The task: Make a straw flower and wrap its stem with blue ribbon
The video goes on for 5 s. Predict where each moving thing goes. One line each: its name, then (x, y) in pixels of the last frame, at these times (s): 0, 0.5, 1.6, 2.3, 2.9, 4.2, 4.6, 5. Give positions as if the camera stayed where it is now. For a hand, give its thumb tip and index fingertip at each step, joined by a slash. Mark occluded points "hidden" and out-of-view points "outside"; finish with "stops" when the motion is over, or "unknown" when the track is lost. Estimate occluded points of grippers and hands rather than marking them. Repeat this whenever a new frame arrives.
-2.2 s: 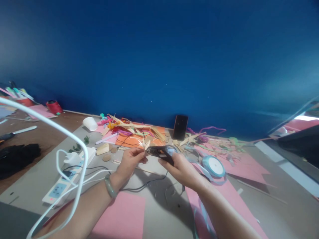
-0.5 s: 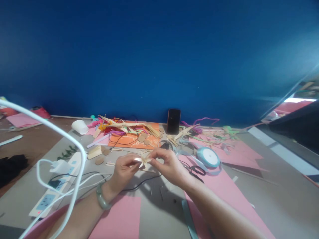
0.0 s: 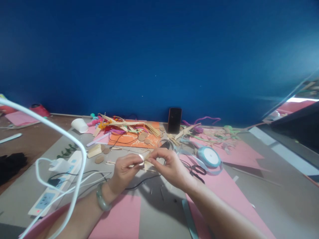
straw flower: (144, 158) (143, 158) (143, 157) (144, 156) (144, 155) (144, 150) (143, 149) (141, 146)
left hand: (143, 164)/(146, 165) (144, 164)/(143, 165) (142, 163)/(142, 164) (143, 162)/(144, 161) (143, 160)/(142, 160) (142, 159)/(144, 158) (142, 157)/(142, 158) (139, 153)/(139, 154)
right hand: (149, 157)/(150, 164) (148, 159)/(148, 165) (147, 160)/(148, 165) (148, 158)/(150, 164) (147, 158)/(149, 162) (147, 156)/(147, 158) (146, 157)/(145, 158) (148, 156)/(144, 153)

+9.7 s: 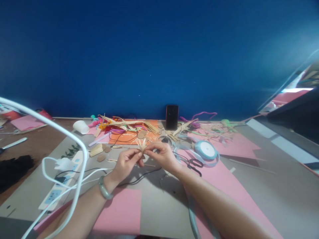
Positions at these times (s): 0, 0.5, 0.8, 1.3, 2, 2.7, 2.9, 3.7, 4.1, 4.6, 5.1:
straw flower: (142, 145) (143, 146) (143, 145) (141, 148) (141, 146) (137, 141) (136, 140) (135, 142) (135, 141) (133, 139) (134, 138)
left hand: (142, 154)/(144, 159) (143, 155)/(144, 158) (143, 157)/(145, 157) (143, 155)/(141, 157) (141, 154)/(141, 156) (140, 149)/(140, 151) (138, 148)/(138, 149) (137, 148)/(137, 149) (136, 147)/(136, 148) stops
right hand: (145, 151)/(145, 152) (143, 153)/(145, 155) (144, 153)/(146, 154) (144, 154)/(143, 153) (144, 153)/(145, 153) (149, 150)/(147, 151) (150, 153)/(149, 157) (167, 145)/(165, 144) (164, 151)/(165, 144) (169, 141)/(167, 134) (161, 145)/(163, 144)

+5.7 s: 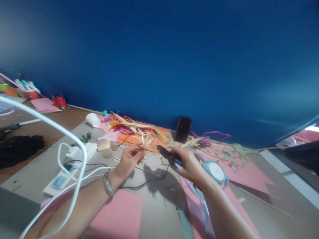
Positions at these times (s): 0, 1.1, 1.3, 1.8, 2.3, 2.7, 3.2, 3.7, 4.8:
black hot glue gun: (169, 157) (173, 158) (174, 159) (170, 162) (166, 158) (164, 157) (163, 156) stops

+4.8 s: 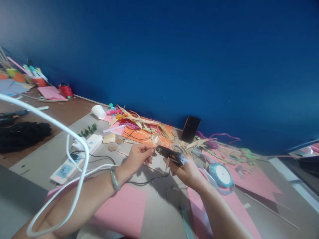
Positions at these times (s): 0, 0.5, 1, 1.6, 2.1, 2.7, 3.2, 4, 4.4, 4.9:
straw flower: (155, 141) (154, 142) (155, 142) (155, 141) (155, 141) (156, 141) (153, 140) (162, 149) (160, 146) (157, 143)
black hot glue gun: (170, 155) (170, 155) (171, 154) (170, 156) (171, 154) (171, 154) (182, 149) (173, 149) (175, 148) (173, 155)
left hand: (156, 149)/(155, 152) (156, 149)/(155, 151) (156, 149)/(154, 152) (156, 149)/(155, 152) (156, 150)/(155, 152) (156, 150)/(155, 152) (155, 148)/(154, 150) (162, 160)/(159, 162) (160, 154)/(158, 157) (158, 153)/(157, 154)
right hand: (166, 159)/(171, 167) (166, 159)/(169, 165) (166, 159)/(169, 163) (166, 160)/(170, 166) (167, 158)/(170, 164) (167, 159)/(170, 164) (177, 153)/(178, 154) (165, 154)/(170, 154) (167, 153)/(173, 152) (178, 162)/(177, 155)

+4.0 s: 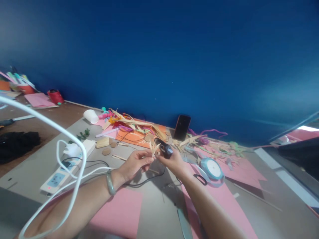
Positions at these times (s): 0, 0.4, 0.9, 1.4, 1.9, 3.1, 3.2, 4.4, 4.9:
straw flower: (154, 149) (152, 146) (149, 143) (154, 150) (151, 144) (150, 144) (149, 143) (149, 142) (154, 148)
left hand: (154, 159)/(152, 161) (152, 154)/(151, 157) (150, 152)/(150, 154) (154, 159)/(153, 162) (152, 155)/(152, 156) (150, 153)/(149, 154) (149, 152)/(148, 153) (150, 153)/(149, 153) (154, 158)/(152, 159)
right hand: (157, 154)/(162, 153) (159, 152)/(165, 151) (171, 160)/(170, 154) (157, 160)/(156, 158) (165, 155)/(165, 155) (158, 154)/(157, 151) (160, 152)/(161, 146) (164, 150)/(166, 152) (159, 154)/(161, 155)

